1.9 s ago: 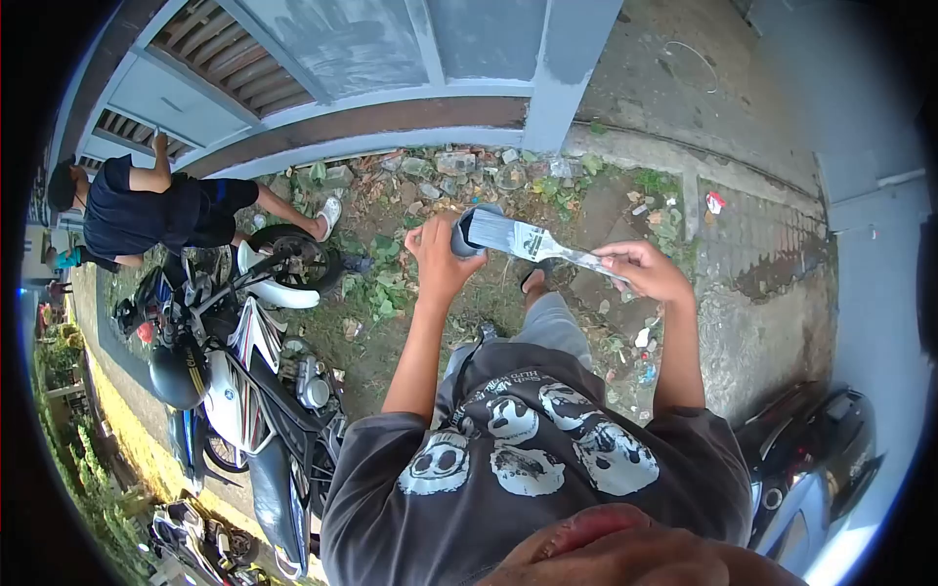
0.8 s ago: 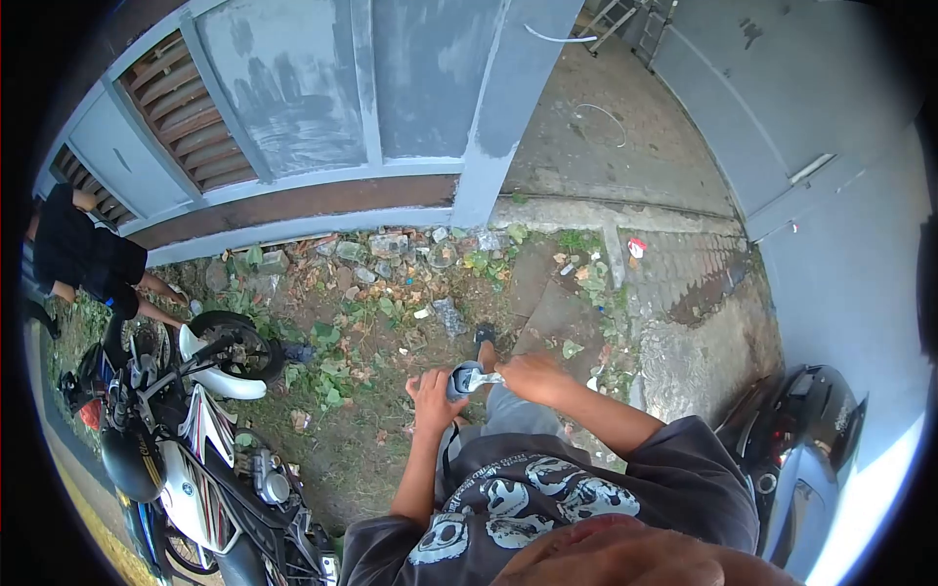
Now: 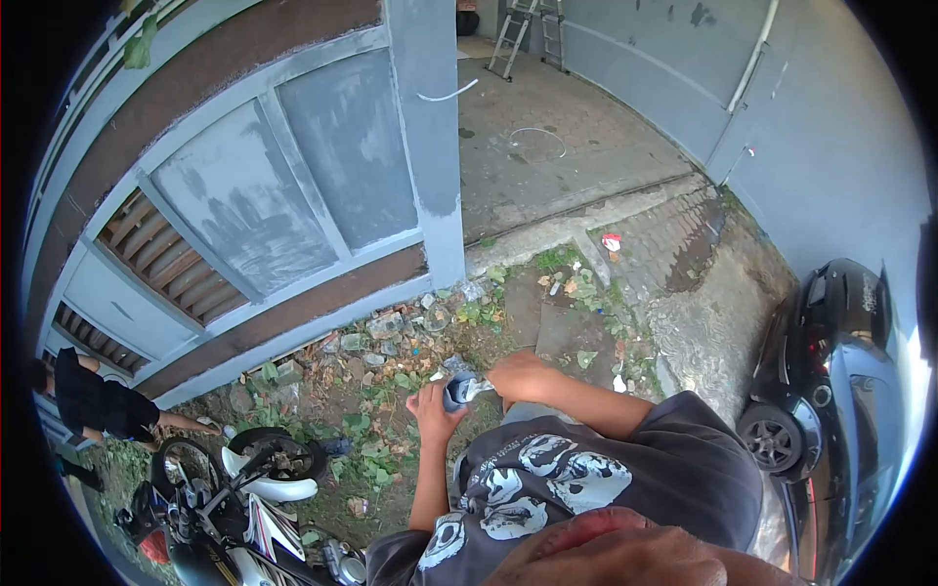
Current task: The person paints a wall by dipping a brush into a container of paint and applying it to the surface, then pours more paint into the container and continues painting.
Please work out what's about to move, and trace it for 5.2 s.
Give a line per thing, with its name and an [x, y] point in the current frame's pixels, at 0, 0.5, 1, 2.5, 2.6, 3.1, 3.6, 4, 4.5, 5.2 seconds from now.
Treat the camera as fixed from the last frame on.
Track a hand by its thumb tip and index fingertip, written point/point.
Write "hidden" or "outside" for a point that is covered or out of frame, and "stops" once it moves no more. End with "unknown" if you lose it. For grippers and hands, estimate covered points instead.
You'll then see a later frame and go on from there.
paint brush: [476, 387] [466, 389] [464, 355] [541, 215] [535, 214] [537, 238] [538, 247] [537, 239] [516, 220] [483, 240]
small paint cup: [457, 391] [453, 401] [450, 370] [473, 264] [474, 258] [475, 262] [487, 262] [477, 259] [424, 261] [391, 310]
left hand: [465, 409]/[447, 386] [461, 418]/[440, 400] [460, 385]/[438, 366] [480, 280]/[461, 259] [481, 273]/[461, 254] [485, 277]/[466, 256] [492, 274]/[478, 254] [480, 271]/[466, 250] [433, 276]/[414, 258] [402, 321]/[379, 308]
right hand: [504, 388]/[503, 386] [491, 387]/[486, 388] [487, 343]/[483, 347] [578, 214]/[573, 217] [580, 216]/[575, 221] [568, 231]/[571, 246] [565, 249]/[560, 249] [570, 243]/[567, 246] [546, 247]/[541, 254] [489, 264]/[489, 273]

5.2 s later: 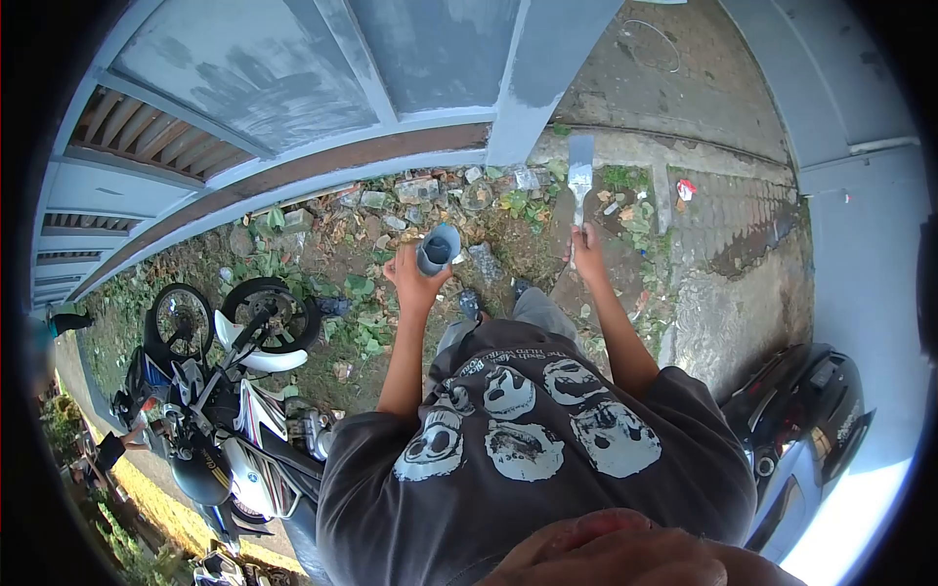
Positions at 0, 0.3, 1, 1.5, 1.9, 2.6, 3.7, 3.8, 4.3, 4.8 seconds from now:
paint brush: [580, 188] [547, 183] [538, 108] [541, 110] [554, 97] [545, 117] [560, 157] [562, 162] [527, 141] [531, 126]
small paint cup: [437, 251] [442, 259] [495, 292] [509, 292] [518, 291] [519, 297] [518, 294] [516, 294] [514, 293] [497, 297]
left hand: [447, 267]/[422, 245] [452, 274]/[428, 254] [500, 307]/[484, 283] [515, 306]/[497, 286] [526, 305]/[507, 286] [527, 310]/[509, 293] [525, 306]/[507, 289] [523, 307]/[505, 289] [520, 305]/[503, 286] [503, 309]/[487, 289]
right hand: [576, 223]/[570, 230] [550, 209]/[551, 221] [541, 127]/[544, 131] [550, 127]/[555, 130] [562, 113]/[568, 113] [557, 134]/[562, 134] [570, 168]/[576, 170] [575, 177]/[580, 182] [531, 157]/[533, 165] [534, 146]/[535, 157]

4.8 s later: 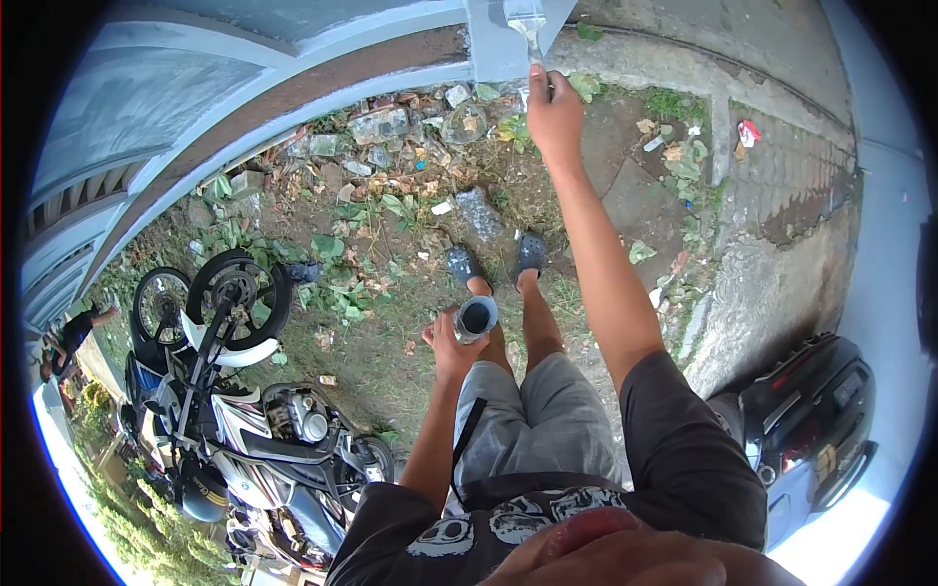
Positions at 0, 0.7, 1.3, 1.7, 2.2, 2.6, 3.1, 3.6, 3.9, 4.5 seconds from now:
paint brush: [529, 29] [501, 100] [548, 31] [508, 101] [602, 21] [563, 44] [598, 26] [565, 79] [597, 32] [567, 81]
small paint cup: [475, 318] [422, 332] [418, 327] [418, 326] [432, 316] [449, 317] [475, 313] [502, 315] [507, 312] [520, 314]
left hand: [484, 335]/[458, 308] [432, 349]/[405, 323] [429, 343]/[401, 317] [427, 342]/[401, 316] [439, 335]/[415, 306] [458, 335]/[434, 305] [482, 332]/[460, 304] [511, 330]/[487, 307] [514, 331]/[491, 303] [527, 332]/[505, 305]
right hand: [535, 70]/[538, 89] [500, 112]/[507, 127] [532, 81]/[527, 109] [510, 115]/[512, 134] [597, 75]/[594, 108] [561, 75]/[563, 90] [595, 69]/[592, 93] [568, 93]/[569, 108] [603, 70]/[599, 86] [576, 100]/[575, 114]

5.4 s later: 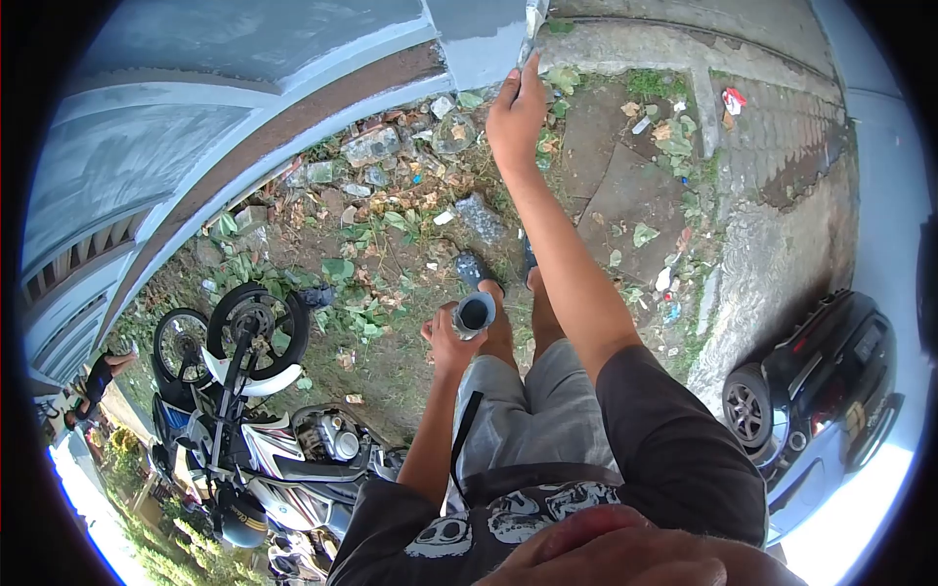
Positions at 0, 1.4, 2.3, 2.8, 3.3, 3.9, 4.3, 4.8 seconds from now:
paint brush: [531, 32] [445, 112] [529, 77] [557, 51] [530, 94] [509, 64] [487, 74] [479, 92]
small paint cup: [472, 315] [432, 317] [466, 315] [488, 302] [515, 297] [471, 306] [416, 307] [432, 299]
left hand: [483, 332]/[457, 306] [441, 331]/[415, 307] [477, 328]/[451, 306] [499, 318]/[469, 296] [525, 312]/[499, 288] [480, 323]/[455, 298] [429, 323]/[399, 298] [444, 315]/[415, 296]
right hand: [512, 73]/[536, 54] [458, 147]/[464, 133] [536, 106]/[538, 85] [572, 107]/[573, 76] [548, 115]/[537, 96] [524, 110]/[524, 85] [504, 107]/[502, 85] [494, 125]/[494, 103]

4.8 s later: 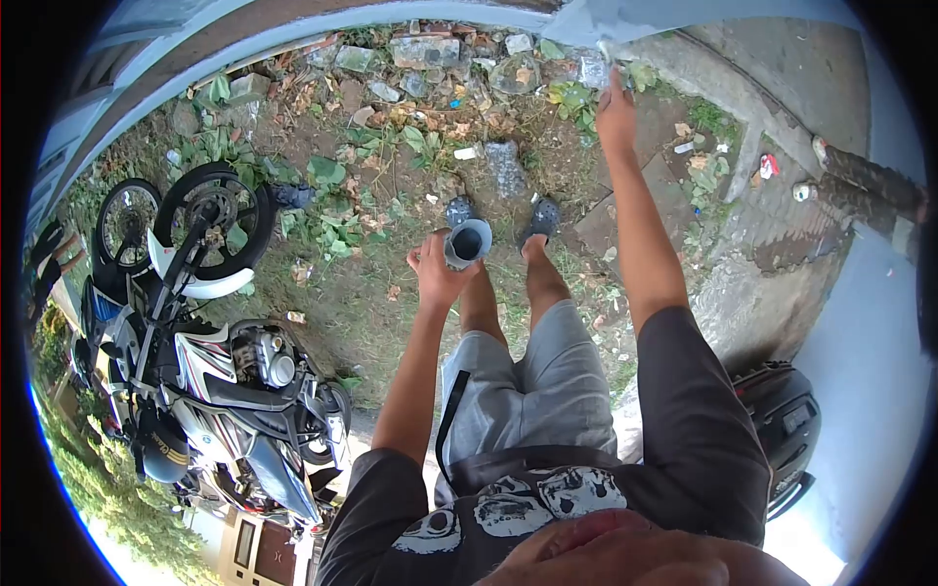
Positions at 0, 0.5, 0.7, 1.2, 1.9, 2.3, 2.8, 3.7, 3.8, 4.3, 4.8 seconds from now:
paint brush: [607, 54] [674, 69] [663, 134] [680, 173] [623, 77] [608, 51] [659, 57] [650, 51] [644, 71] [581, 172] [584, 331]
small paint cup: [467, 243] [504, 253] [528, 229] [548, 177] [438, 228] [396, 230] [430, 219] [417, 213] [432, 215] [469, 204] [486, 251]
left hand: [473, 264]/[450, 234] [514, 272]/[488, 243] [539, 248]/[512, 221] [547, 197]/[528, 166] [446, 242]/[418, 216] [405, 245]/[379, 222] [436, 236]/[411, 213] [425, 228]/[405, 205] [437, 227]/[416, 201] [471, 219]/[452, 192] [492, 273]/[466, 230]
right hand: [606, 92]/[614, 72] [661, 122]/[682, 99] [658, 188]/[672, 175] [670, 201]/[673, 200] [615, 100]/[617, 104] [595, 64]/[603, 73] [620, 95]/[622, 93] [631, 89]/[618, 104] [628, 114]/[615, 124] [595, 221]/[601, 224] [629, 380]/[627, 364]

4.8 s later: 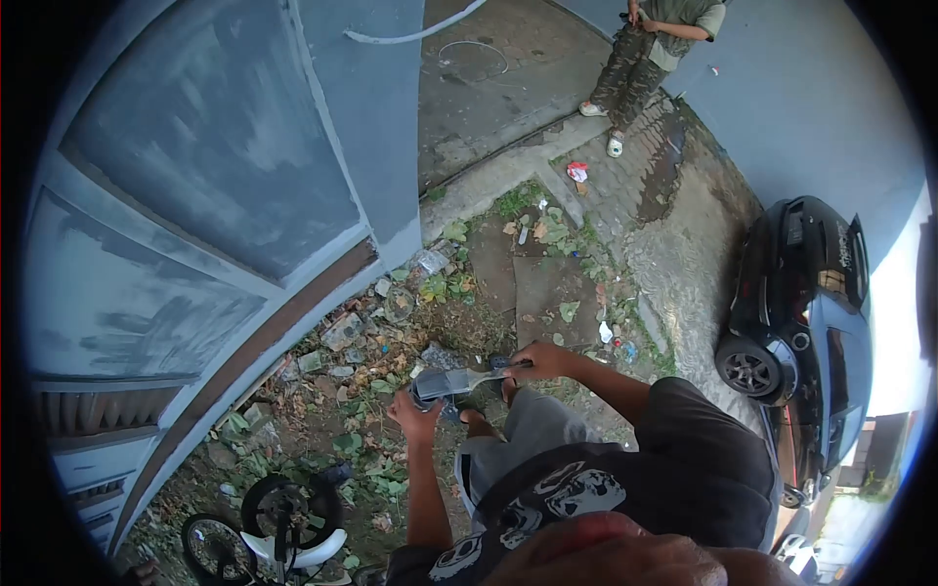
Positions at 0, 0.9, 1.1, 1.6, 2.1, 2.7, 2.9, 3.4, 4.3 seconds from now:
paint brush: [469, 378] [526, 404] [528, 410] [504, 421] [495, 429] [491, 440] [491, 439] [493, 445] [471, 455]
small paint cup: [425, 393] [458, 406] [461, 409] [471, 411] [460, 413] [452, 415] [453, 418] [453, 418] [442, 425]
left hand: [438, 400]/[407, 390] [470, 423]/[446, 397] [470, 428]/[447, 400] [482, 426]/[459, 401] [481, 424]/[452, 401] [475, 423]/[446, 399] [471, 424]/[443, 402] [471, 428]/[441, 405] [461, 433]/[432, 412]
right hand: [508, 375]/[519, 373] [572, 399]/[581, 387] [567, 406]/[579, 393] [535, 423]/[541, 406] [497, 440]/[497, 415] [498, 449]/[490, 430] [496, 449]/[488, 430] [499, 454]/[494, 432] [479, 462]/[471, 435]

